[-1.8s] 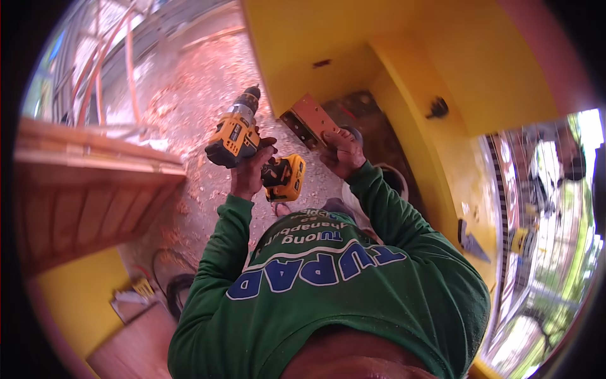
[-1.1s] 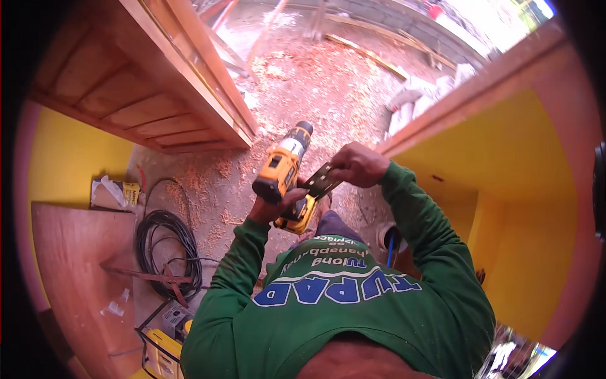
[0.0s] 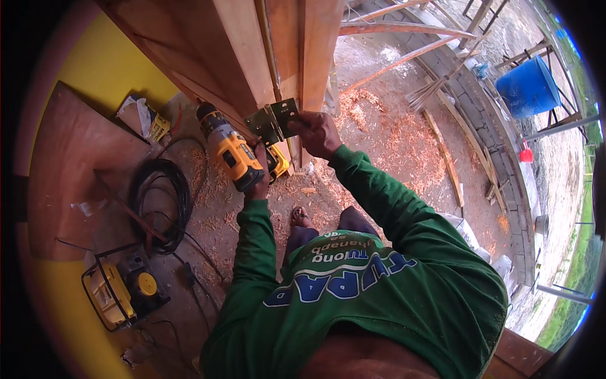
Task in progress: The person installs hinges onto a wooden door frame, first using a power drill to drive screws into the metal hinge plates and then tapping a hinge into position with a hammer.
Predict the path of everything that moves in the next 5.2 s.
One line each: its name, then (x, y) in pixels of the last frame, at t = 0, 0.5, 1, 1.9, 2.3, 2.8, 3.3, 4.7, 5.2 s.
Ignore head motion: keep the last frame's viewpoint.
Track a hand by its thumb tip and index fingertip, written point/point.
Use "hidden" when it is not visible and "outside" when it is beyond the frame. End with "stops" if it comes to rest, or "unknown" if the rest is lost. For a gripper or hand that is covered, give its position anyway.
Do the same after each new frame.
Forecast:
yellow cordless drill: (233, 152) (267, 135) (288, 134) (265, 148) (262, 144) (275, 139) (280, 141) (267, 149) (324, 201)
metal door hinge: (273, 122) (294, 108) (315, 106) (295, 110) (295, 109) (304, 112) (307, 111) (306, 117) (306, 112)
left hand: (262, 147)/(257, 141) (258, 143)/(254, 126) (306, 120)/(274, 135) (286, 138)/(260, 148) (280, 131)/(257, 139) (298, 123)/(266, 134) (299, 124)/(272, 136) (289, 136)/(264, 147) (338, 199)/(323, 193)
right hand: (293, 124)/(292, 125) (312, 108)/(312, 107) (333, 107)/(347, 106) (301, 118)/(311, 118) (298, 112)/(308, 114) (326, 129)/(331, 129) (370, 158)/(366, 160) (306, 140)/(300, 142) (303, 128)/(299, 130)

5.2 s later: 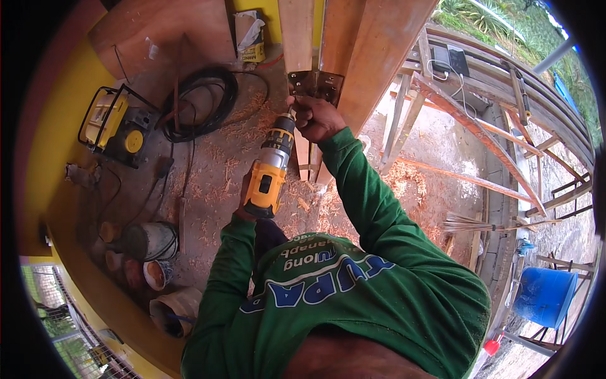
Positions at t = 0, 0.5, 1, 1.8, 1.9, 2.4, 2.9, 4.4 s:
yellow cordless drill: (269, 175) (277, 178) (280, 178) (284, 175) stops
left hand: (281, 186)/(275, 170) (269, 171)/(275, 163) (274, 182)/(282, 171) (279, 178)/(284, 164) (274, 171)/(284, 164) (265, 167)/(291, 166) (290, 184)/(284, 165) (283, 186)/(284, 165)

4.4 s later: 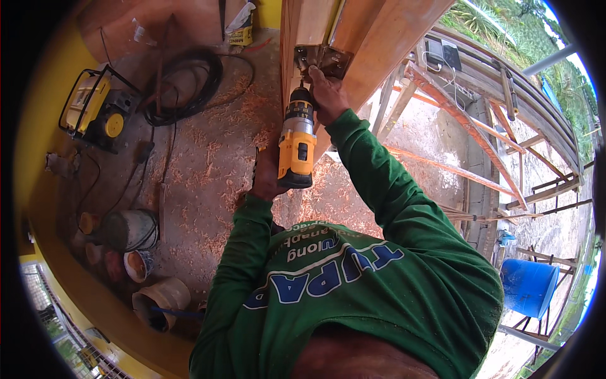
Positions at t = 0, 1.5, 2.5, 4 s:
yellow cordless drill: (297, 146) (300, 149) (301, 150) (297, 159)
metal door hinge: (322, 61) (319, 59) hidden (309, 68)
left hand: (296, 153)/(295, 132) (302, 160)/(297, 136) (283, 140)/(298, 137) (300, 171)/(288, 150)
right hand: (315, 69)/(307, 73) (305, 61)/(321, 71) (276, 65)/(296, 70) (292, 90)/(297, 91)

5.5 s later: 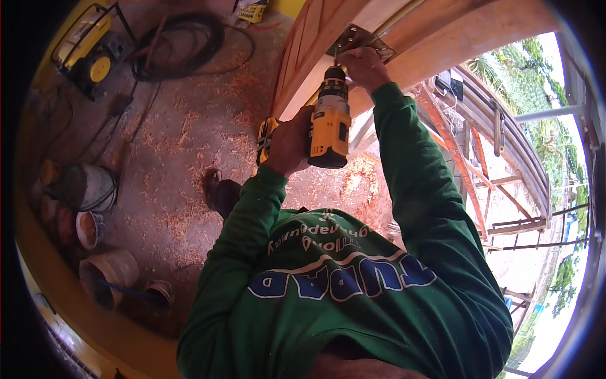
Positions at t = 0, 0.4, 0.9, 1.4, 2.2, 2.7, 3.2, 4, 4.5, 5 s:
yellow cordless drill: (328, 125) (335, 121) (330, 119) (332, 116) (332, 116) (340, 108) (353, 90) (325, 125) (284, 154) (292, 166)
left hand: (327, 137)/(320, 113) (336, 136)/(332, 111) (333, 129)/(333, 113) (321, 109)/(330, 111) (329, 109)/(327, 106) (331, 114)/(323, 111) (353, 105)/(339, 93) (325, 122)/(317, 107) (260, 140)/(278, 149) (272, 156)/(292, 161)
right hand: (344, 57)/(340, 61) (358, 56)/(355, 58) (369, 35)/(378, 42) (368, 33)/(375, 41) (359, 63)/(364, 73) (353, 77)/(346, 82) (364, 64)/(353, 72) (378, 78)/(367, 87) (358, 139)/(355, 135) (376, 126)/(368, 130)

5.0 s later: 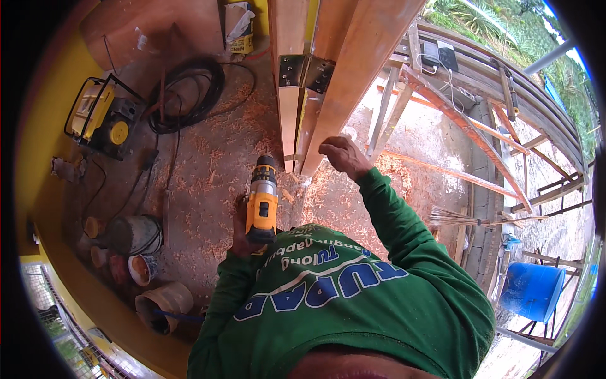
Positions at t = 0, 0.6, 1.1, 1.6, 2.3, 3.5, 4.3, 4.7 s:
yellow cordless drill: (262, 204) (246, 248) (185, 297) (144, 341) outside hidden hidden hidden
left hand: (243, 201)/(263, 199) (247, 256)/(246, 246) (193, 301)/(186, 297) (146, 340)/(145, 341) outside (153, 373)/(153, 377) (198, 205)/(200, 192) (370, 136)/(371, 133)
right hand: (326, 151)/(324, 155) (307, 180)/(305, 184) (324, 257)/(323, 254) (217, 271)/(219, 271) (184, 246)/(184, 241) (158, 280)/(161, 279) (321, 229)/(318, 229) (375, 201)/(372, 198)

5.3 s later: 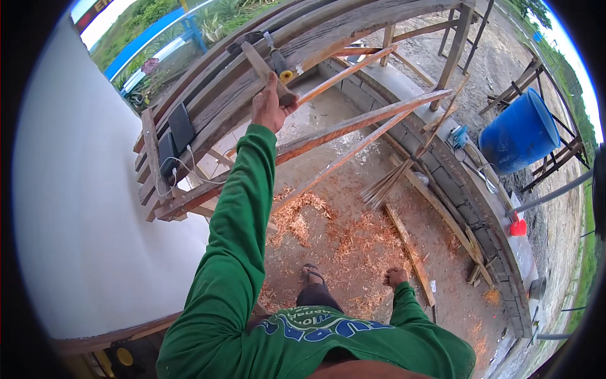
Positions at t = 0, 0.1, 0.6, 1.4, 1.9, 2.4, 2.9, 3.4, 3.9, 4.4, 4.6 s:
claw hammer: (263, 68) (264, 64) (225, 293) outside outside outside outside stops
left hand: (269, 75)/(281, 89) (275, 68)/(282, 80) (251, 332)/(236, 320) outside outside outside outside stops
right hand: (388, 274)/(386, 272) (397, 275)/(395, 273) (348, 260)/(346, 266) outside outside outside outside outside outside stops

